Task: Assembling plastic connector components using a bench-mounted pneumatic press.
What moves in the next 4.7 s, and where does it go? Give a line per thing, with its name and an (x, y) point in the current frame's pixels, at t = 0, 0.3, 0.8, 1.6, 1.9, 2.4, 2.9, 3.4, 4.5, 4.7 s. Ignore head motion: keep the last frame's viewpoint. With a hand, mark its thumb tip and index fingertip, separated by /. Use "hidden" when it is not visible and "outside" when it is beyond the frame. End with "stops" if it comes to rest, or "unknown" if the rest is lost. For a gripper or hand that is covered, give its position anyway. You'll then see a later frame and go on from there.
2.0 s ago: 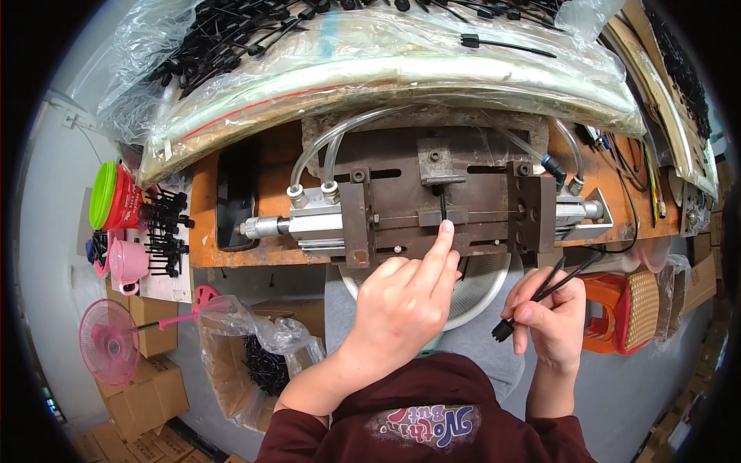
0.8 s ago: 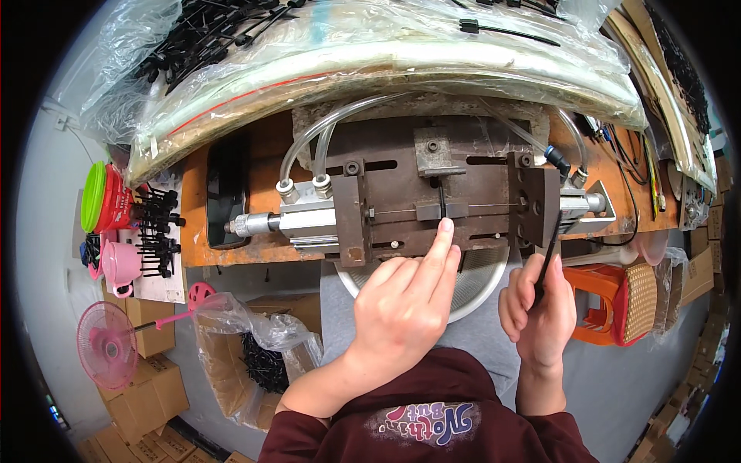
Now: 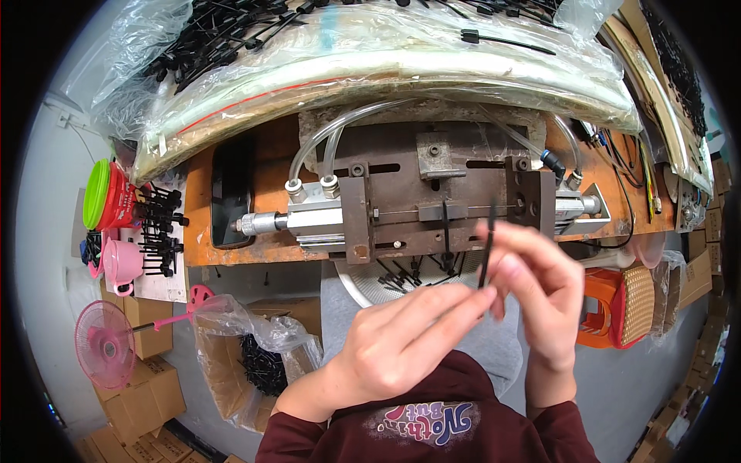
black plastic connector pin: (486, 252) (444, 206) (442, 204) (444, 209) (443, 202) (443, 208) hidden hidden hidden hidden
black plastic connector pin: (505, 42) (505, 42) (490, 46) (420, 230) (418, 244) (437, 270) (470, 293) (469, 301) stops
left hand: (458, 318)/(480, 294) (437, 277)/(443, 257) (440, 275)/(446, 254) (426, 293)/(426, 274) (431, 310)/(422, 286) (425, 336)/(430, 313) (438, 364)/(442, 346) stops
right hand: (503, 259)/(489, 231) (533, 65)/(535, 43) (457, 46)/(514, 55) (453, 287)/(451, 265) (453, 278)/(450, 254) (452, 277)/(452, 256) (498, 237)/(475, 248) (495, 260)/(468, 270) (486, 275)/(463, 279) unknown

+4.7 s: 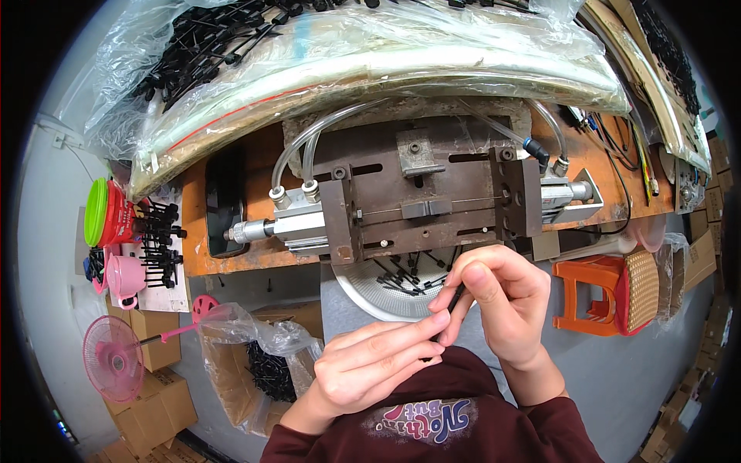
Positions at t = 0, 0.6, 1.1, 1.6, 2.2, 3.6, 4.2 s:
black plastic connector pin: (454, 299) (439, 321) (310, 359) (173, 338) hidden (186, 221) (186, 221)
bunch of black connector pins: hidden hidden hidden hidden hidden (385, 24) (370, 23)
left hand: (429, 362)/(434, 340) (418, 374)/(420, 354) (332, 370)/(310, 356) (182, 348)/(166, 331) (193, 215)/(189, 214) (352, 334)/(344, 321) (372, 340)/(372, 327)

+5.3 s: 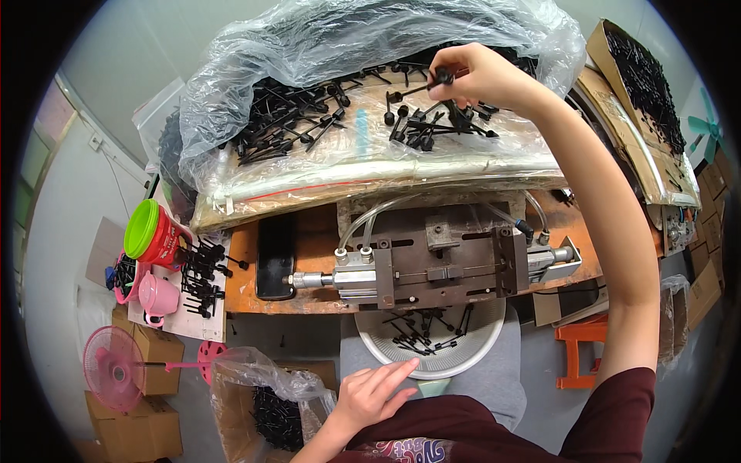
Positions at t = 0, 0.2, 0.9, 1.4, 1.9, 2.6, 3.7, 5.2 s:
bunch of black connector pins: (440, 81) (458, 60) (488, 301) (520, 296) (525, 310) (500, 315) (484, 328) hidden
black plastic connector pin: hidden hidden (453, 329) (444, 269) (443, 267) hidden hidden hidden
black plastic connector pin: hidden hidden hidden hidden hidden hidden (455, 356) (445, 384)
left hand: (416, 388)/(413, 360) (419, 400)/(415, 360) (437, 363)/(432, 322) (448, 327)/(449, 307) (444, 320)/(448, 303) (467, 375)/(457, 339) (475, 351)/(468, 318) (440, 363)/(443, 348)
right hand: (429, 98)/(433, 88) (434, 66)/(438, 65) (470, 295)/(460, 292) (519, 297)/(512, 272) (520, 308)/(521, 295) (502, 311)/(494, 298) (460, 332)/(483, 278) (472, 322)/(473, 308)

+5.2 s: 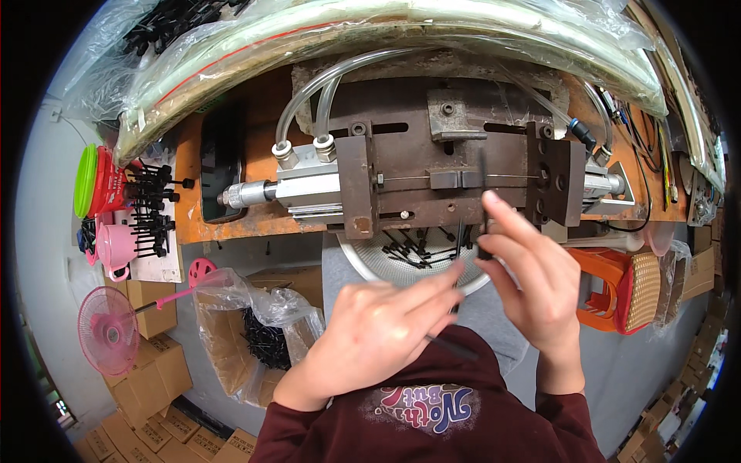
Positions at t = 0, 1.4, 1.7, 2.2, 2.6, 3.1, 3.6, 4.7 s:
black plastic connector pin: (446, 344) (401, 282) (415, 289) (420, 314) (429, 370) (427, 402) (423, 403) (439, 372)
black plastic connector pin: (484, 208) hidden hidden (447, 281) (464, 308) (481, 312) (479, 311) (469, 266)
left hand: (441, 311)/(447, 292) (408, 283)/(406, 263) (418, 291)/(421, 273) (430, 312)/(432, 287) (443, 358)/(451, 341) (444, 372)/(457, 358) (443, 373)/(455, 358) (449, 330)/(455, 311)
right hand: (491, 258)/(496, 241) (468, 222)/(472, 203) (462, 227)/(470, 206) (449, 278)/(444, 281) (480, 288)/(465, 289) (505, 278)/(485, 284) (501, 283)/(483, 283) (483, 297)/(473, 289)

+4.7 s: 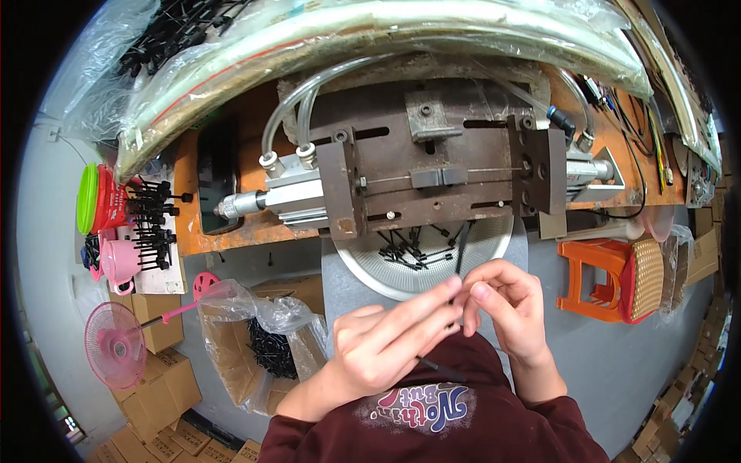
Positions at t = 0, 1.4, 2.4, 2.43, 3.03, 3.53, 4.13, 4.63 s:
black plastic connector pin: (435, 367) (492, 297) (493, 309) (493, 310) (477, 281) (441, 163) (441, 170) hidden
left hand: (443, 325)/(447, 305) (456, 360)/(472, 340) (454, 368)/(463, 349) (454, 369)/(463, 349) (450, 334)/(456, 316) (447, 244)/(448, 225) (451, 250)/(448, 233) (463, 341)/(463, 301)
right hand: (475, 290)/(465, 283) (516, 256)/(500, 258) (519, 278)/(492, 283) (519, 279)/(492, 285) (476, 289)/(468, 282) (513, 265)/(513, 252) outside outside

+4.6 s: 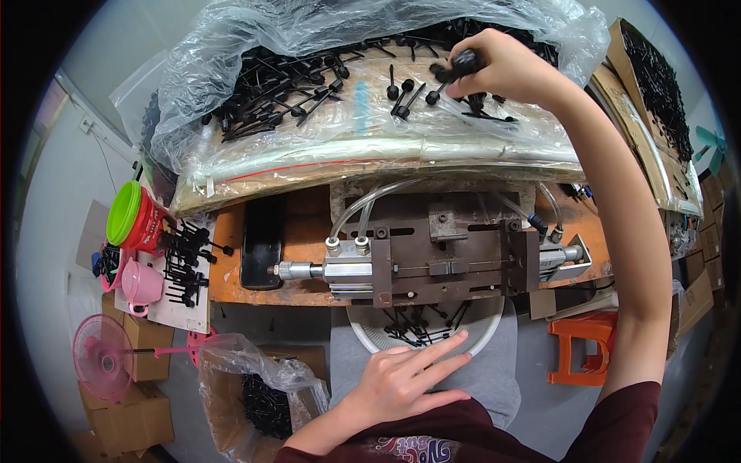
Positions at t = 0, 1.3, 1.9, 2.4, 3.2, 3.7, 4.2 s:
bunch of black connector pins: (459, 67) (516, 337) (526, 339) (484, 343) (516, 342) (529, 337) (500, 336)
black plastic connector pin: hidden hidden hidden hidden (445, 360) (464, 343) (439, 415)
left hand: (461, 391)/(461, 359) (447, 323)/(451, 304) (449, 319)/(455, 299) (459, 370)/(470, 345) (442, 328)/(448, 309) (445, 320)/(449, 303) (480, 387)/(487, 362)
right hand: (451, 86)/(457, 72) (493, 317)/(505, 306) (501, 324)/(515, 312) (481, 345)/(479, 322) (498, 319)/(511, 305) (508, 325)/(538, 322) (489, 330)/(498, 320)

